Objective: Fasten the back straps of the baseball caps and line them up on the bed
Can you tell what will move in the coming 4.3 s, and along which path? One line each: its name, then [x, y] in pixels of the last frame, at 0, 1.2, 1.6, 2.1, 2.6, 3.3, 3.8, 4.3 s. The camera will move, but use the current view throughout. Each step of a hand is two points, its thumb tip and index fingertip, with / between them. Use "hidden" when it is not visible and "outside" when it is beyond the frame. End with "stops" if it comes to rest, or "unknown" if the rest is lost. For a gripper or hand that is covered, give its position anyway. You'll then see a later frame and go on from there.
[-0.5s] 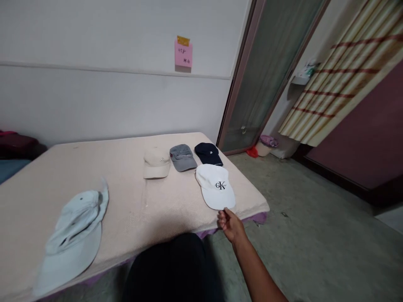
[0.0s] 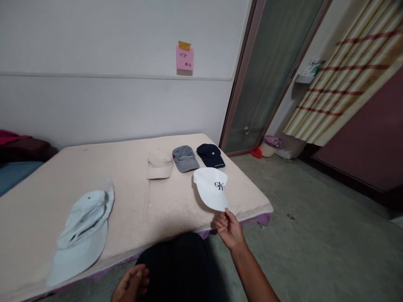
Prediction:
white CK baseball cap: [212, 188] [160, 240] outside outside outside outside [147, 285] hidden
right hand: [224, 209]/[226, 216] [189, 240]/[188, 240] [170, 272]/[163, 257] [177, 256]/[173, 260] [173, 268]/[166, 277] [191, 282]/[179, 271] [178, 243]/[171, 237] [169, 246]/[166, 248]

